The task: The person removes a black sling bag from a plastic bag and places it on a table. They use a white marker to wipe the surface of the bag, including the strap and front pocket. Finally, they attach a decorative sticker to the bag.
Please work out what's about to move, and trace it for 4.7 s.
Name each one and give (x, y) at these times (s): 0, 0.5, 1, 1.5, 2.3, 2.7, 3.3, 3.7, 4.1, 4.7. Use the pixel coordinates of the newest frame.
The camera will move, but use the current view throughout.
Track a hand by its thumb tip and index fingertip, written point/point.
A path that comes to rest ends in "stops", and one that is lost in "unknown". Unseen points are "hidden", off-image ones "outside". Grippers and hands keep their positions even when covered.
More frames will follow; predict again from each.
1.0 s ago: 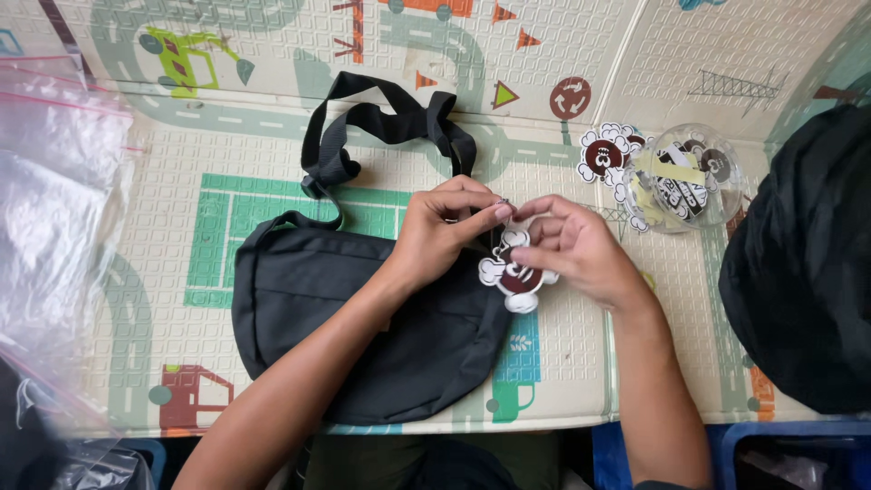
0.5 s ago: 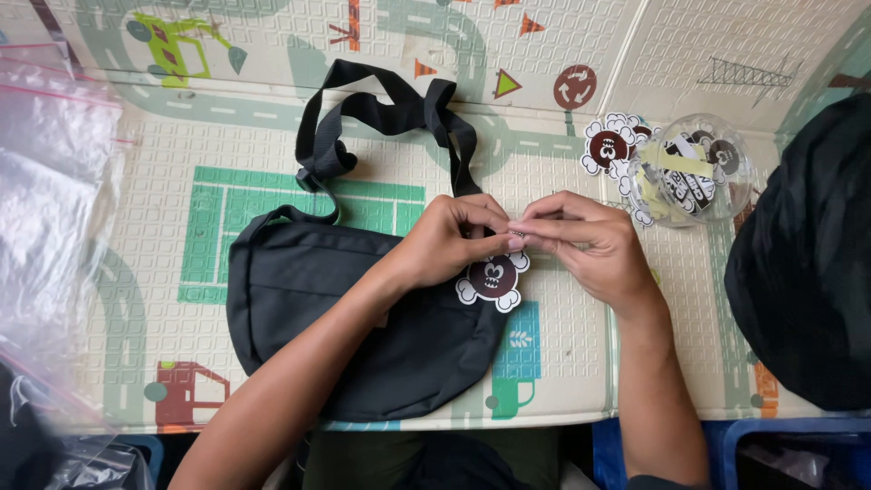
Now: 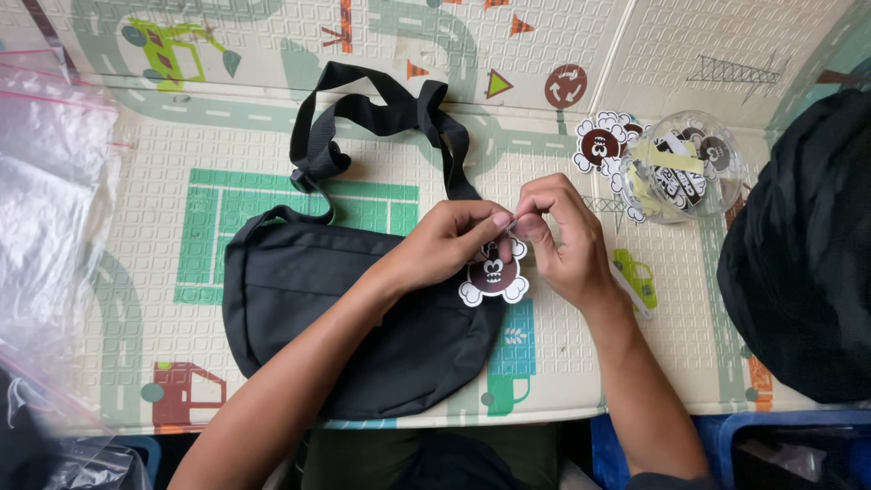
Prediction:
skull and crossbones sticker tag: (493, 271) (504, 272) (473, 269) (465, 259) (465, 253) (469, 257) (473, 263) (478, 264) stops
left hand: (512, 221)/(523, 239) (493, 230)/(493, 237) (481, 224)/(470, 236) (471, 229)/(479, 233) (478, 218)/(479, 221) (474, 223)/(482, 223) (476, 220)/(488, 210) (477, 234)/(488, 219) (478, 228)/(488, 218) (478, 222)/(483, 223)
right hand: (520, 209)/(516, 213) (506, 197)/(509, 203) (487, 223)/(490, 228) (478, 226)/(479, 223) (479, 229)/(483, 230) (485, 228)/(489, 231) (487, 229)/(491, 231) (484, 230)/(491, 231) (486, 230)/(492, 231) (482, 236)/(489, 236)

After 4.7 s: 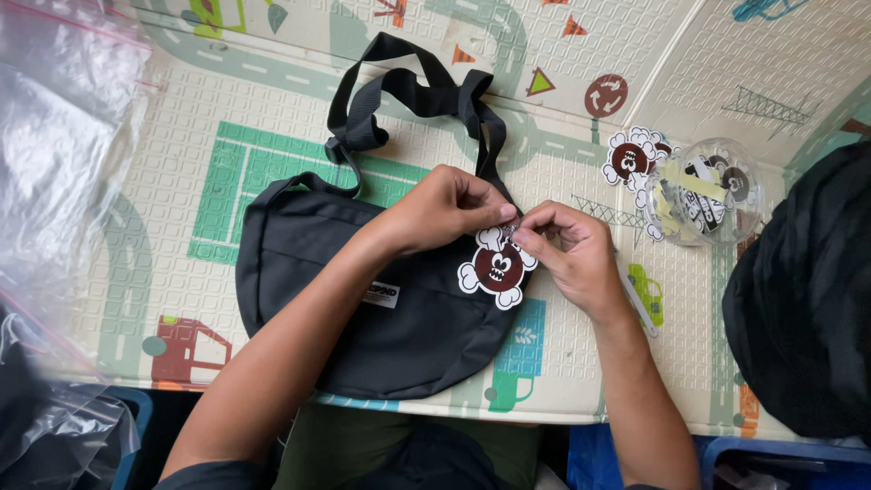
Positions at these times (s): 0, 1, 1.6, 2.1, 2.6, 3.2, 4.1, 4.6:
black sling bag: (378, 291) (378, 291) (378, 291) (382, 292) (386, 282) (396, 276) (397, 241) (408, 289)
skull and crossbones sticker tag: (498, 267) (487, 267) (507, 239) (483, 263) (504, 264) (504, 264) (492, 219) (498, 260)
left hand: (509, 219)/(514, 220) (503, 197)/(508, 195) (471, 181)/(466, 181) (357, 226)/(347, 188) (206, 128)/(194, 105) (146, 102)/(127, 84) (53, 61)/(64, 60) (95, 78)/(94, 83)
right hand: (510, 234)/(517, 234) (502, 237)/(502, 233) (536, 221)/(529, 209) (487, 262)/(488, 246) (434, 338)/(430, 305) (497, 219)/(509, 191) (561, 192)/(558, 166) (560, 220)/(556, 204)

